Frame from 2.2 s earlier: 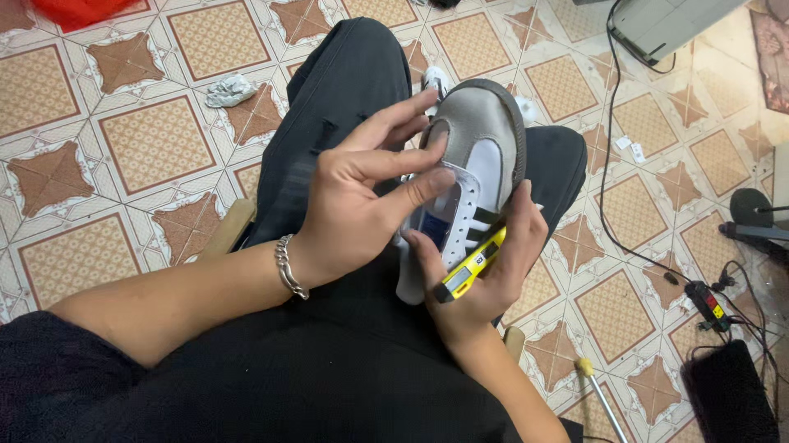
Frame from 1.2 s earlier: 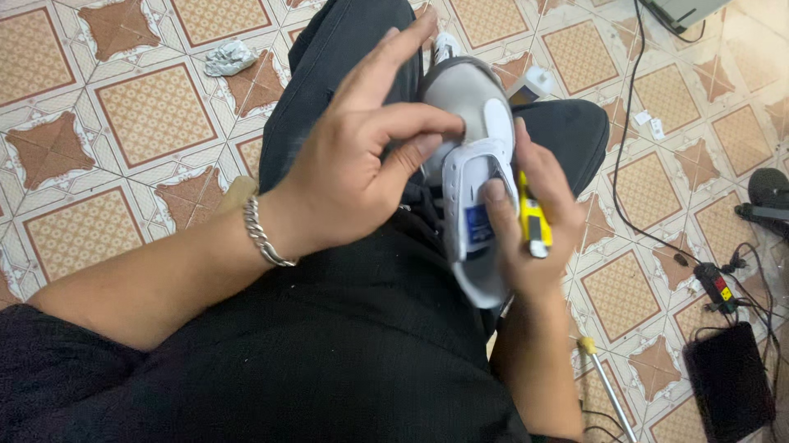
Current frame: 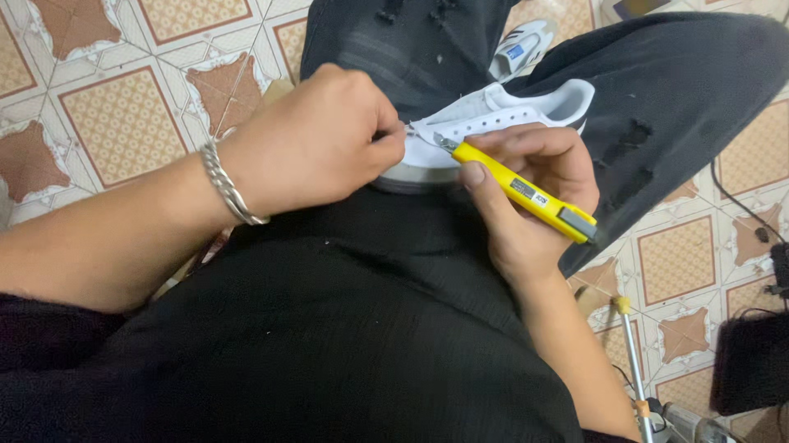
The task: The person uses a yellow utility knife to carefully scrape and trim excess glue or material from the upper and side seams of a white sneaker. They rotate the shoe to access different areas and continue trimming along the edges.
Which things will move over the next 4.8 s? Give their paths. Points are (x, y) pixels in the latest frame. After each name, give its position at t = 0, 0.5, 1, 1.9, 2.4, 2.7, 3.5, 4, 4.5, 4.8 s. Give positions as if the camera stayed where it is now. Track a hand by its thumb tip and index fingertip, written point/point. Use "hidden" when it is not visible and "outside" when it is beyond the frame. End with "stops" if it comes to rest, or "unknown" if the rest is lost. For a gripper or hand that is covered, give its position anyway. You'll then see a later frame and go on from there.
white sneaker with grey toe: (481, 126) (480, 128) (493, 124) (459, 95) (446, 87) (449, 78) (458, 81) (464, 83) stops
yellow utility knife: (518, 188) (494, 198) (492, 192) (423, 142) (420, 142) (428, 142) (445, 148) (431, 153) (429, 143) (434, 146)
left hand: (390, 137)/(367, 164) (395, 133)/(390, 151) (414, 145)/(386, 154) (390, 106)/(397, 102) (388, 131)/(395, 130) (401, 119)/(392, 149) (403, 119)/(391, 153) (404, 136)/(402, 149) (400, 130)/(398, 153) (406, 131)/(401, 143)
right hand: (472, 163)/(506, 155) (435, 171)/(465, 182) (434, 165)/(463, 171) (421, 151)/(418, 168) (413, 146)/(412, 165) (425, 149)/(423, 155) (445, 153)/(442, 163) (429, 161)/(427, 168) (427, 150)/(426, 157) (435, 153)/(433, 158)

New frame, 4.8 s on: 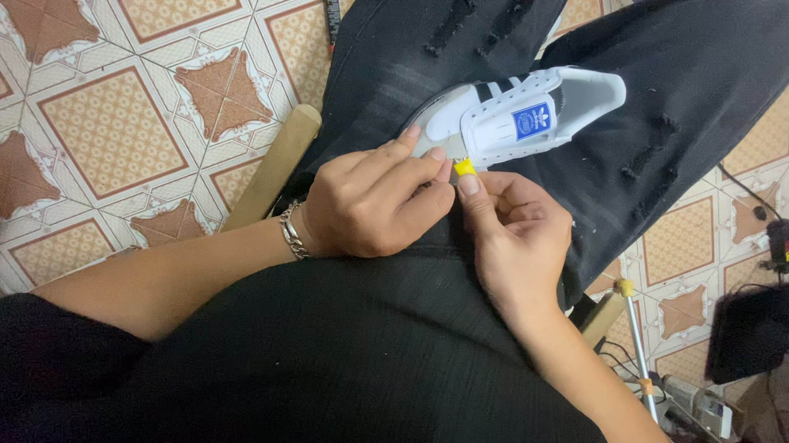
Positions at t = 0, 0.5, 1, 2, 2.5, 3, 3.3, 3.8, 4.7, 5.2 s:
white sneaker with grey toe: (512, 122) (510, 122) (519, 129) (504, 128) (557, 156) (522, 164) (536, 158) (532, 153) (541, 139) (542, 137)
yellow utility knife: (465, 170) (487, 205) (559, 198) (568, 151) (645, 195) (636, 194) (630, 231) (580, 224) (541, 214) (524, 198)
left hand: (445, 167)/(438, 178) (440, 155)/(437, 145) (406, 138)/(415, 176) (424, 186)/(432, 123) (445, 151)/(418, 156) (426, 163)/(405, 168) (434, 157)/(407, 168) (434, 173)/(415, 165) (422, 140)/(411, 167) (424, 161)/(417, 164)
right hand: (467, 179)/(462, 182) (476, 205)/(475, 218) (539, 195)/(546, 200) (499, 172)/(532, 135) (529, 182)/(623, 207) (555, 184)/(626, 164) (638, 230)/(651, 236) (638, 220)/(519, 189) (482, 177)/(504, 194) (458, 164)/(478, 175)

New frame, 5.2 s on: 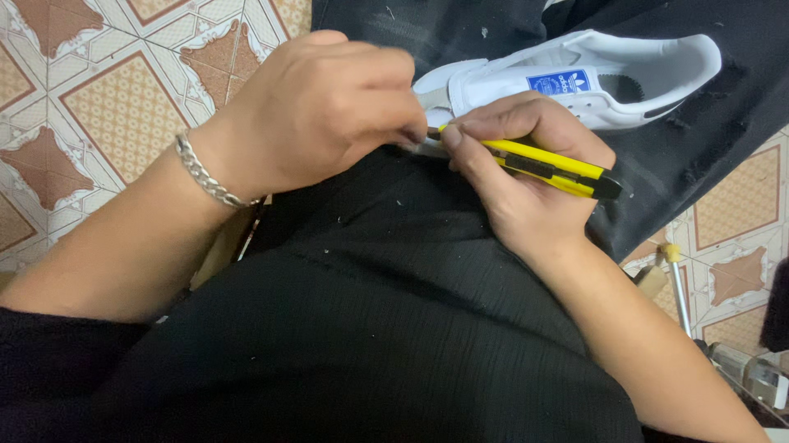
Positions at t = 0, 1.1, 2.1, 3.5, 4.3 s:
yellow utility knife: (530, 161) (546, 149) (543, 136) (532, 154) (525, 144)
left hand: (413, 125)/(405, 129) (407, 109)/(398, 114) (413, 118)/(402, 119) (399, 78)/(382, 124) (393, 76)/(378, 123)
right hand: (450, 125)/(473, 137) (469, 121)/(506, 138) (468, 128)/(507, 138) (457, 131)/(487, 146) (442, 130)/(475, 142)

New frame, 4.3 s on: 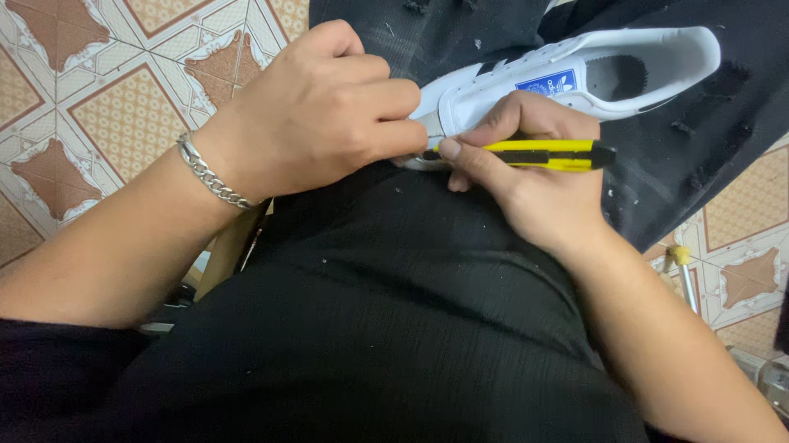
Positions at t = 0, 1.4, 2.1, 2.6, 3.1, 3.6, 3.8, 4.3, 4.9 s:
white sneaker with grey toe: (550, 81) (553, 78) (544, 88) (554, 97) (578, 148) (650, 116) (750, 63) (626, 280) (758, 340)
yellow utility knife: (524, 154) (522, 142) (619, 164) (614, 147) (633, 231) (665, 280) (747, 370) outside outside
left hand: (390, 87)/(375, 135) (409, 140)/(398, 128) (406, 156)/(409, 140) (403, 106)/(392, 146) (433, 104)/(405, 141) (583, 206)/outside unknown
right hand: (440, 141)/(473, 152) (442, 118)/(470, 135) (539, 133)/(576, 122) (531, 144)/(588, 133) (539, 204)/(583, 214) (575, 221)/(631, 227) (598, 284)/(731, 245) unknown

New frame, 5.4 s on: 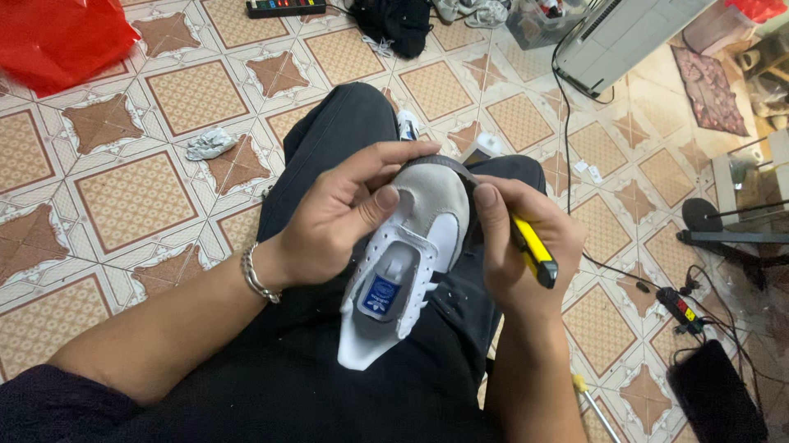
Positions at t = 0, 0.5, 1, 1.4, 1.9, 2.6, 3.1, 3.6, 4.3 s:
white sneaker with grey toe: (407, 256) (397, 246) (386, 254) (382, 254) (379, 253) (382, 227) (360, 216) (363, 212) (389, 211)
yellow utility knife: (529, 244) (509, 229) (519, 225) (509, 221) (511, 250) (511, 256) (422, 273) (428, 291) (437, 305)
left hand: (400, 193)/(435, 149) (386, 168)/(422, 136) (425, 203)/(439, 159) (417, 197)/(430, 155) (394, 221)/(419, 145) (366, 173)/(386, 110) (334, 151)/(320, 122) (306, 138)/(289, 82) (359, 191)/(361, 190)
right hand: (484, 189)/(473, 185) (462, 179)/(454, 171) (447, 195)/(447, 175) (439, 189)/(439, 171) (453, 200)/(466, 164) (494, 203)/(501, 179) (385, 255)/(396, 218) (401, 243)/(405, 219) (412, 280)/(423, 259)

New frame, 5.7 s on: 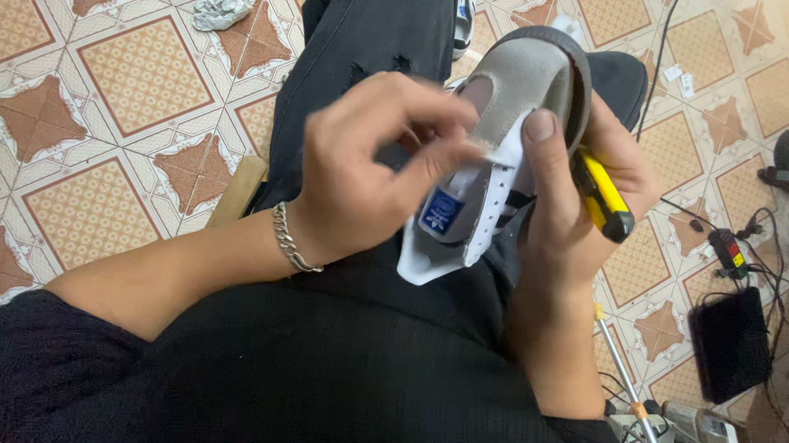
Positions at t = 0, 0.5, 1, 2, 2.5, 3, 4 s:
white sneaker with grey toe: (496, 160) (494, 169) (478, 163) (506, 163) (500, 178) (431, 200) (427, 200)
yellow utility knife: (602, 194) (563, 226) (546, 208) (584, 222) (566, 227) (565, 228) (552, 235)
left hand: (484, 148)/(471, 129) (474, 154)/(465, 143) (455, 152)/(447, 148) (509, 178)/(483, 132) (497, 164)/(498, 158) (457, 177)/(457, 197) (460, 187)/(454, 208)
right hand: (540, 117)/(550, 71) (524, 140)/(576, 89) (506, 128)/(553, 79) (552, 153)/(589, 105) (527, 195)/(616, 162) (611, 228)/(554, 205) (516, 205)/(535, 212)

